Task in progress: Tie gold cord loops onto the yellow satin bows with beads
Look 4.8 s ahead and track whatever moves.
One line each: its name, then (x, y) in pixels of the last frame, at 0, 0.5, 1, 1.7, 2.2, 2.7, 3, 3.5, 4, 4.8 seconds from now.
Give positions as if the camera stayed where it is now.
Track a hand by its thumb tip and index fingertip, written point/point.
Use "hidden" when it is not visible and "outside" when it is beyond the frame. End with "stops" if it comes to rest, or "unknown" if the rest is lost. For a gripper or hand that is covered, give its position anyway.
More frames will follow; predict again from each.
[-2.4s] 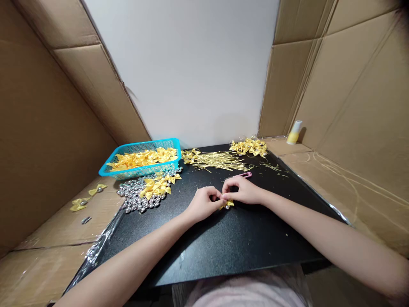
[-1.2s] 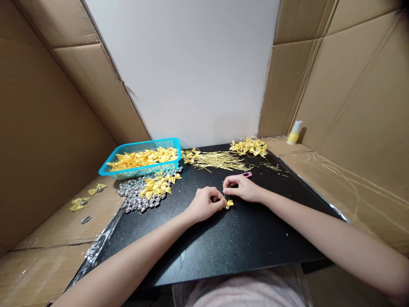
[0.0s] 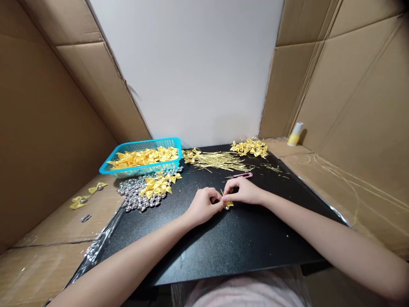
pink-handled thread snips: (243, 176) (243, 176) (243, 176) (243, 176) (243, 176) (243, 176) (238, 179) (236, 178) (233, 190) (231, 193)
left hand: (226, 201)/(223, 206) (224, 201)/(222, 206) (223, 202)/(222, 206) (224, 200)/(221, 207) (221, 205)/(222, 203) (223, 195)/(221, 200) stops
right hand: (222, 201)/(224, 199) (221, 196)/(221, 200) (220, 199)/(221, 200) (223, 194)/(224, 198) (221, 195)/(221, 198) (234, 186)/(234, 179) (239, 180)/(239, 179) (235, 174)/(235, 179) (232, 190)/(235, 194) (229, 192)/(233, 198)

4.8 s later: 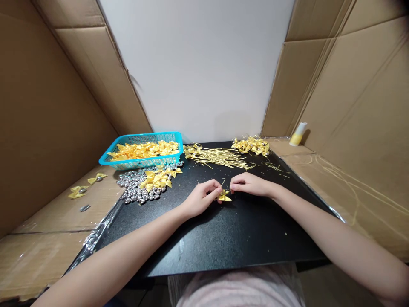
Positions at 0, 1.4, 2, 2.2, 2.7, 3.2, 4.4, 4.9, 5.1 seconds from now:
yellow satin bow with bead and gold cord loop: (224, 197) (218, 198) (214, 196) (216, 196) (215, 185) (222, 137) (228, 131) (226, 134) (221, 135)
pink-handled thread snips: (233, 189) (246, 170) (227, 185) (229, 184) (244, 182) (308, 112) hidden hidden hidden
left hand: (224, 190)/(222, 195) (274, 153)/(272, 148) (206, 196)/(199, 205) (215, 201)/(209, 202) (214, 184)/(213, 194) (221, 136)/(218, 148) (223, 124)/(226, 122) (221, 127)/(220, 132) (217, 125)/(221, 121)
right hand: (229, 189)/(233, 195) (238, 169)/(237, 170) (220, 196)/(226, 195) (222, 193)/(224, 195) (223, 184)/(242, 186) (231, 129)/(261, 138) (245, 120)/(277, 134) (244, 117)/(274, 135) (237, 121)/(266, 138)

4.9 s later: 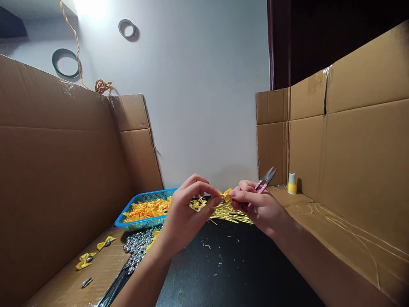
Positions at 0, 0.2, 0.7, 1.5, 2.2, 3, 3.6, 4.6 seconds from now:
yellow satin bow with bead and gold cord loop: (224, 196) (221, 197) (221, 198) (220, 200) (219, 200) (221, 195) (220, 196) (216, 194)
pink-handled thread snips: (264, 182) (258, 186) (253, 188) (253, 188) (261, 185) (254, 186) (250, 188) (252, 179)
left hand: (219, 197)/(218, 200) (216, 197)/(219, 193) (218, 198)/(220, 200) (219, 194)/(219, 197) (219, 193)/(219, 197) (218, 196)/(217, 196) (215, 197)/(215, 198) (215, 190)/(211, 189)
right hand: (230, 193)/(254, 198) (227, 194)/(250, 200) (226, 195)/(247, 201) (225, 195)/(247, 200) (225, 196)/(249, 198) (226, 194)/(247, 197) (223, 195)/(242, 200) (231, 183)/(243, 187)

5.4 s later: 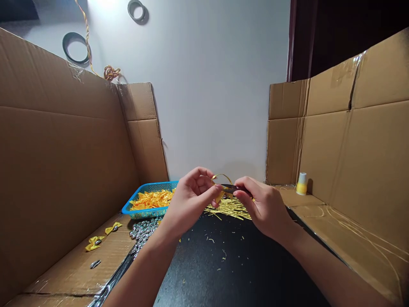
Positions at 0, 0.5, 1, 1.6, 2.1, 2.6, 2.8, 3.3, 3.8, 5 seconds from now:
yellow satin bow with bead and gold cord loop: (221, 194) (225, 194) (225, 194) (226, 191) (227, 185) stops
left hand: (226, 185)/(215, 180) (227, 185)/(216, 181) (226, 186)/(216, 181) (226, 184)/(214, 180) (223, 182)/(219, 180) (226, 186)/(217, 186) (223, 184)/(219, 185) (222, 186)/(225, 180) stops
right hand: (234, 193)/(237, 195) (235, 191)/(236, 195) (235, 189)/(237, 195) (242, 187)/(241, 189) (233, 195)/(236, 189) (235, 193)/(240, 189) stops

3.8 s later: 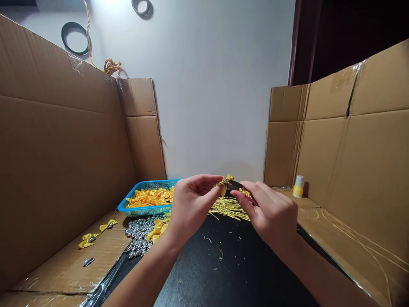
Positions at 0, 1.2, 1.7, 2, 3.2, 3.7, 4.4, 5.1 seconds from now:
yellow satin bow with bead and gold cord loop: (226, 183) (227, 184) (227, 184) (227, 182) (228, 184) (228, 183) (226, 181) (234, 188)
pink-handled thread snips: (242, 188) (241, 190) (241, 190) (241, 189) (242, 191) (242, 190) (247, 183) (258, 178)
right hand: (236, 193)/(241, 186) (237, 193)/(241, 187) (236, 193)/(241, 190) (237, 191)/(241, 189) (237, 192)/(242, 191) (237, 192)/(244, 191) (242, 186)/(247, 190) (240, 184)/(241, 191)

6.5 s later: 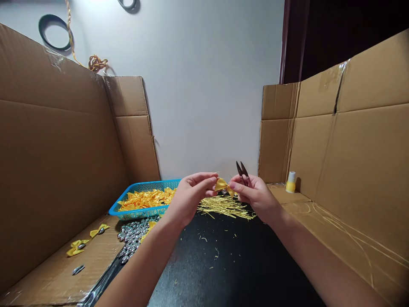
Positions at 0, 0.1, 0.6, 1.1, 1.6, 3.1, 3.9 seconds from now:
yellow satin bow with bead and gold cord loop: (225, 186) (226, 186) (217, 197) (223, 202) (223, 200) (252, 192) hidden
pink-handled thread snips: (244, 176) (245, 174) (240, 176) (239, 176) (238, 176) (258, 183) (220, 231)
left hand: (219, 179)/(220, 177) (216, 175)/(218, 176) (223, 182)/(222, 189) (221, 185)/(222, 193) (220, 185)/(222, 188) (191, 181)/(189, 183) (145, 201)/(146, 196)
right hand: (228, 186)/(230, 186) (229, 182)/(231, 185) (226, 184)/(224, 181) (229, 187)/(232, 189) (229, 187)/(230, 188) (253, 183)/(254, 186) (218, 233)/(217, 233)

